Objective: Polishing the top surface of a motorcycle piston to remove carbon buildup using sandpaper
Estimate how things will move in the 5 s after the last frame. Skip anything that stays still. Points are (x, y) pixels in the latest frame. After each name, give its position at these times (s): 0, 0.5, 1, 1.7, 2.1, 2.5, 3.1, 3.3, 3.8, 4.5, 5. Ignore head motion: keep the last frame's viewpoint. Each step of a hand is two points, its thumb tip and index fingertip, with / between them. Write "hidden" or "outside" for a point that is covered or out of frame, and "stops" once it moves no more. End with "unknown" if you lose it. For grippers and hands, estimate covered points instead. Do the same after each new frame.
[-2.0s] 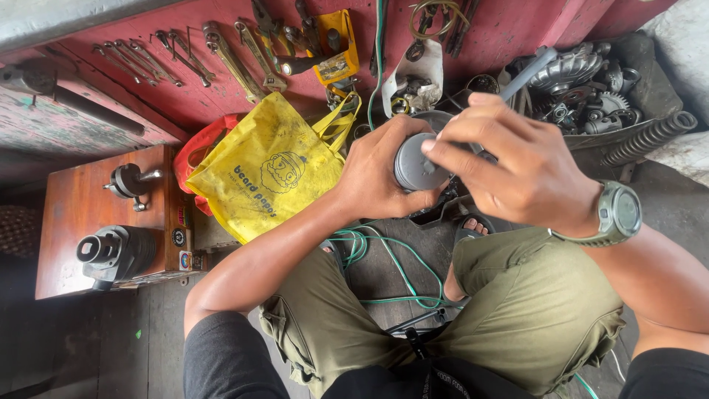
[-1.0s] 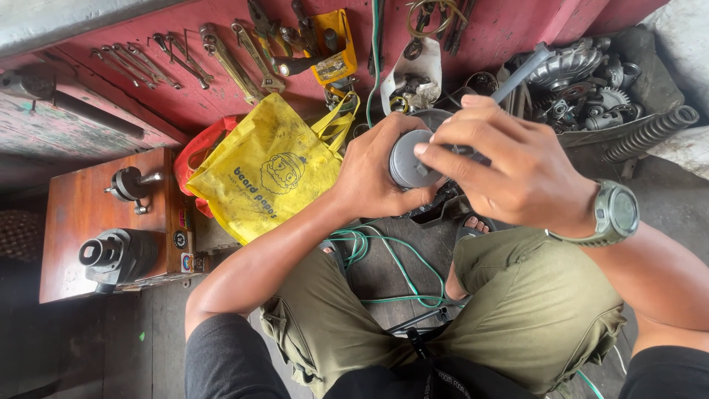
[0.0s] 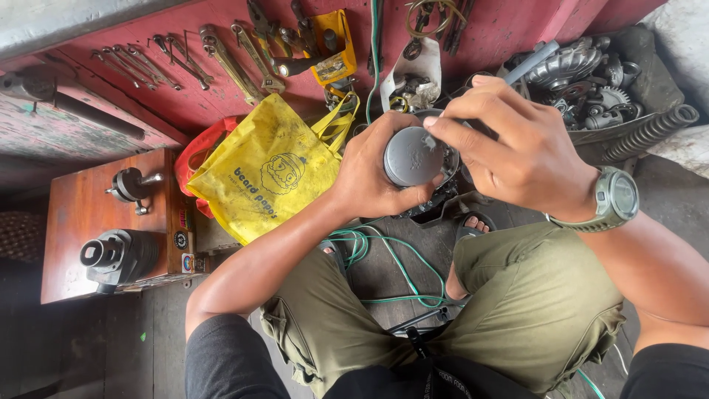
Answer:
gray metal piston: (413, 156) (407, 152) (403, 146) (404, 146) (406, 147) (410, 152) (416, 159) (399, 145) (405, 150) (414, 158) (413, 159)
flat gray metal scraper: (504, 83) (506, 86) (503, 95) (506, 88) (507, 88) (513, 94) (517, 99) (515, 105) (516, 101) stops
left hand: (438, 180)/(421, 128) (436, 175)/(416, 125) (433, 171)/(411, 122) (435, 169)/(411, 121) (435, 170)/(413, 120) (438, 174)/(417, 125) (442, 181)/(424, 130) (430, 167)/(406, 118) (434, 172)/(413, 122) (440, 181)/(422, 132) (439, 179)/(422, 132)
right hand: (459, 124)/(434, 118) (464, 130)/(436, 125) (461, 142)/(427, 138) (460, 132)/(436, 123) (464, 127)/(436, 119) (467, 127)/(437, 118) (470, 129)/(439, 118) (458, 135)/(433, 128) (464, 134)/(437, 125) stops

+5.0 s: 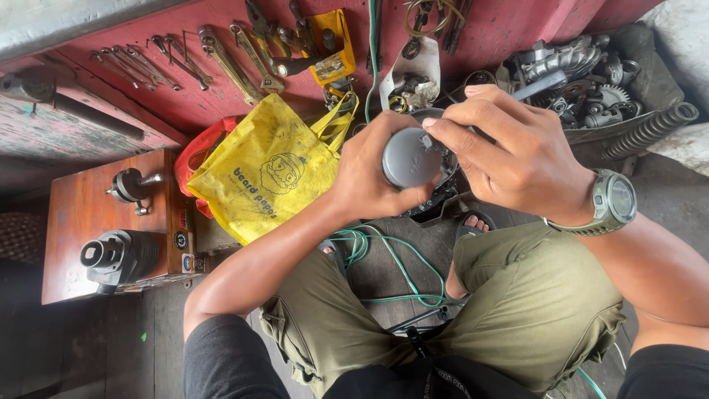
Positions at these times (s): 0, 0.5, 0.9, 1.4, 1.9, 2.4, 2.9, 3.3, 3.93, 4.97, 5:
gray metal piston: (411, 157) (418, 165) (406, 149) (408, 154) (409, 155) (412, 155) (415, 159) (404, 147) (405, 145) (422, 179) (422, 179)
flat gray metal scraper: (514, 96) (512, 97) (512, 97) (513, 96) (516, 99) (520, 103) (526, 108) (522, 110) (524, 119) (527, 127) (527, 127)
left hand: (437, 178)/(419, 131) (439, 184)/(424, 134) (433, 172)/(412, 123) (435, 174)/(415, 125) (436, 173)/(415, 127) (437, 175)/(417, 125) (437, 179)/(420, 132) (431, 169)/(407, 121) (434, 165)/(407, 119) (435, 188)/(425, 147) (436, 188)/(425, 148)
right hand: (459, 128)/(434, 121) (457, 127)/(433, 119) (459, 130)/(433, 123) (458, 130)/(432, 121) (461, 128)/(435, 117) (463, 129)/(433, 116) (463, 129)/(433, 116) (458, 134)/(430, 122) (447, 146)/(426, 136) (441, 160)/(416, 147) (442, 163)/(414, 150)

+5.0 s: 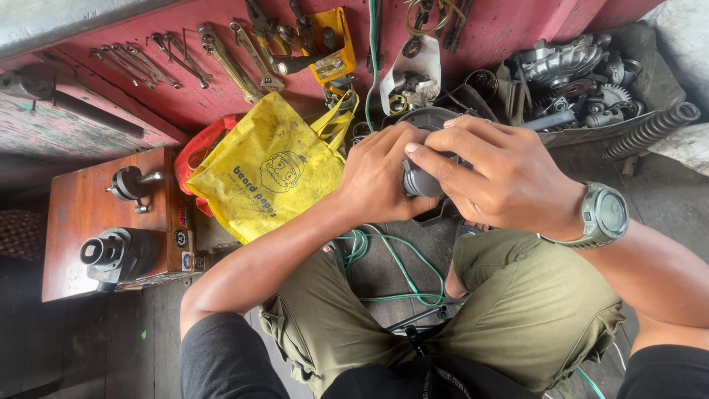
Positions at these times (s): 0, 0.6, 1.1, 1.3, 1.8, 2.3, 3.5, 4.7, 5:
gray metal piston: (423, 177) (425, 172) (424, 173) (424, 173) (426, 172) (424, 164) (406, 167) (407, 154) (408, 154)
flat gray metal scraper: (528, 125) (527, 118) (527, 118) (527, 119) (530, 118) (432, 140) (433, 146) (427, 135) (430, 132)
left hand: (437, 187)/(426, 146) (431, 191)/(419, 144) (432, 190)/(419, 147) (434, 192)/(419, 144) (433, 191)/(418, 146) (439, 190)/(424, 135) (354, 123)/(339, 98) (234, 51)/(240, 50) (217, 45)/(220, 43)
right hand: (443, 161)/(415, 148) (444, 142)/(421, 132) (444, 143)/(420, 133) (445, 142)/(420, 133) (443, 141)/(422, 132) (447, 135)/(425, 123) (414, 184)/(405, 130) (409, 176)/(400, 116) (411, 175)/(405, 114)

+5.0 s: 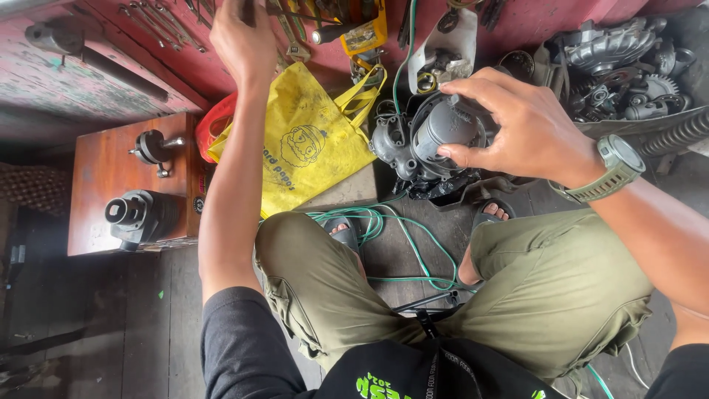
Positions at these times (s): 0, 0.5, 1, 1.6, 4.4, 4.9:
gray metal piston: (445, 131) (452, 128) (430, 133) (432, 130) (503, 78) (511, 86)
flat gray metal scraper: (472, 109) (472, 107) (454, 110) (456, 107) hidden hidden
long round file with dark handle: (253, 11) (261, 41) (213, 69) (191, 81) hidden hidden
left hand: (252, 2)/(255, 1) (179, 67)/(190, 59) (210, 145)/(215, 121) (186, 161)/(179, 144) unknown
right hand: (446, 153)/(447, 88) (448, 148)/(447, 85) (433, 151)/(428, 91) (435, 149)/(431, 89) (505, 98)/(549, 58) unknown

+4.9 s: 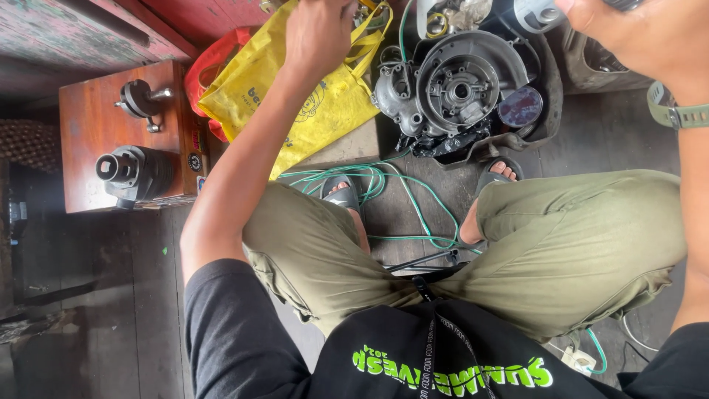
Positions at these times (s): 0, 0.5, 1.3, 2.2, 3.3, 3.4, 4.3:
gray metal piston: (535, 20) (543, 30) (481, 95) (478, 89) (475, 61) (473, 63) (459, 82)
flat gray metal scraper: hidden hidden (495, 68) (495, 59) (525, 32) (526, 30) (494, 50)
left hand: (346, 3)/(346, 18) (432, 169)/(447, 120) (443, 111)/(438, 81) (157, 283)/(277, 198) (467, 130)/(459, 23) (474, 138)/(462, 9) (476, 126)/(463, 56)

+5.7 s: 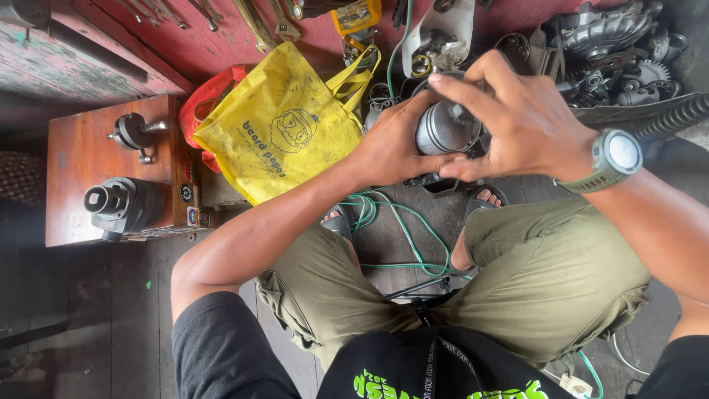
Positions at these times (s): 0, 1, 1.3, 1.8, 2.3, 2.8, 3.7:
flat gray metal scraper: hidden (552, 94) (567, 85) (560, 91) (548, 97) stops
right hand: (444, 173)/(438, 75) (436, 191)/(428, 88) (445, 173)/(442, 65) (439, 190)/(432, 79) (429, 196)/(424, 96) (426, 189)/(422, 97) (424, 196)/(420, 99)

